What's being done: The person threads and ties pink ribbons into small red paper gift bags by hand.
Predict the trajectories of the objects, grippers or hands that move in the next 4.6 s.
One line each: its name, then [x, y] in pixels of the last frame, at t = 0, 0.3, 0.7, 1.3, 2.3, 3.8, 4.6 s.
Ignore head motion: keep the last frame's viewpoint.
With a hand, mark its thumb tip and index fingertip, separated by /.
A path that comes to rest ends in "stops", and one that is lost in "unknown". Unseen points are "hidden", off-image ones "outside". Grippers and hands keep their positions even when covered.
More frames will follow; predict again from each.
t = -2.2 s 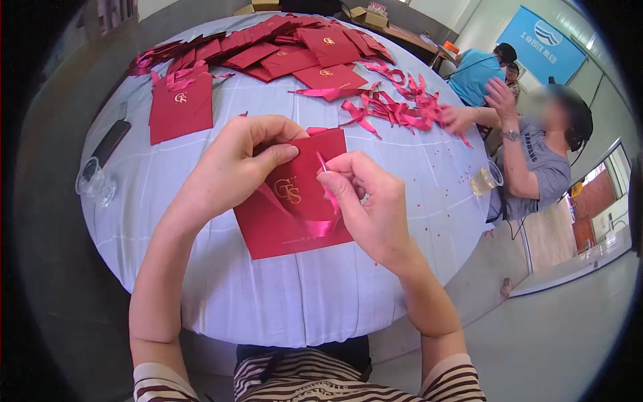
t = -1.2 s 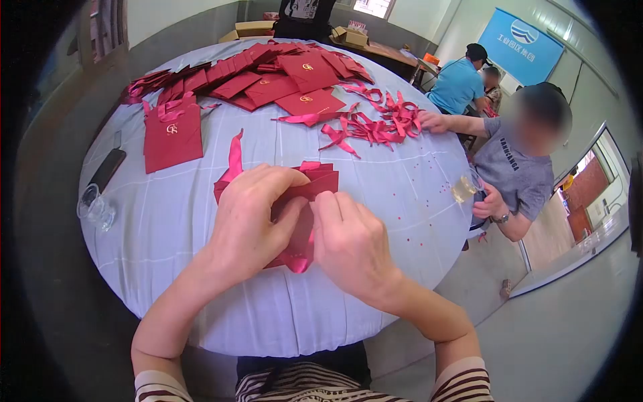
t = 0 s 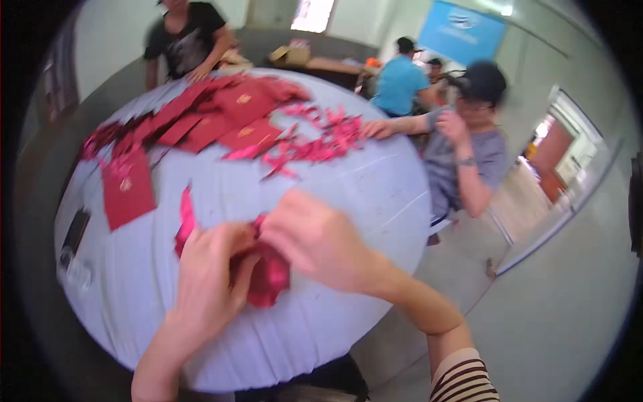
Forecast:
red paper gift bag with gold logo: [257, 263] [249, 258] [231, 261] [246, 257] stops
pink satin ribbon: [273, 281] [285, 301] [275, 296] [268, 212] [264, 192] [286, 210] [255, 257]
left hand: [248, 258]/[248, 238] [266, 273]/[268, 263] [259, 275]/[259, 260] [248, 255]/[248, 244] [261, 262]/[252, 248] [263, 256]/[254, 248] [213, 220]/[204, 222]
right hand: [273, 236]/[274, 228] [282, 252]/[292, 256] [271, 256]/[271, 256] [282, 147]/[265, 150] [259, 199]/[255, 205] [260, 225]/[261, 219] [275, 210]/[270, 212]

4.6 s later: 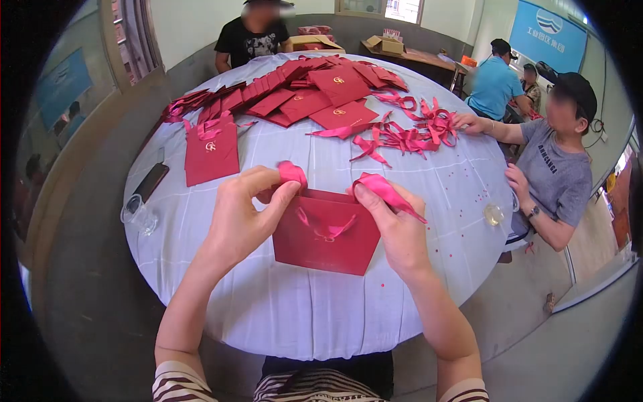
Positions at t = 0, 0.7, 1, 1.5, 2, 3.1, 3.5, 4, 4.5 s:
red paper gift bag with gold logo: [323, 233] [325, 246] [323, 269] [294, 272] [311, 279] [310, 281] [313, 281] [323, 284] [303, 284]
pink satin ribbon: [330, 231] [313, 239] [310, 219] [305, 223] [309, 236] [314, 236] [314, 237] [321, 242] [294, 238]
left hand: [295, 187]/[285, 189] [285, 181]/[286, 179] [282, 172]/[283, 176] [278, 184]/[273, 193] [280, 224]/[294, 223] [290, 218]/[296, 221] [289, 218]/[288, 224] [293, 222]/[300, 227] [285, 212]/[291, 204]
right hand: [360, 189]/[354, 190] [350, 202]/[348, 193] [348, 207]/[350, 200] [336, 214]/[332, 215] [329, 216]/[321, 224] [330, 218]/[340, 227] [332, 216]/[341, 224] [352, 203]/[359, 205] [308, 264]/[303, 244]

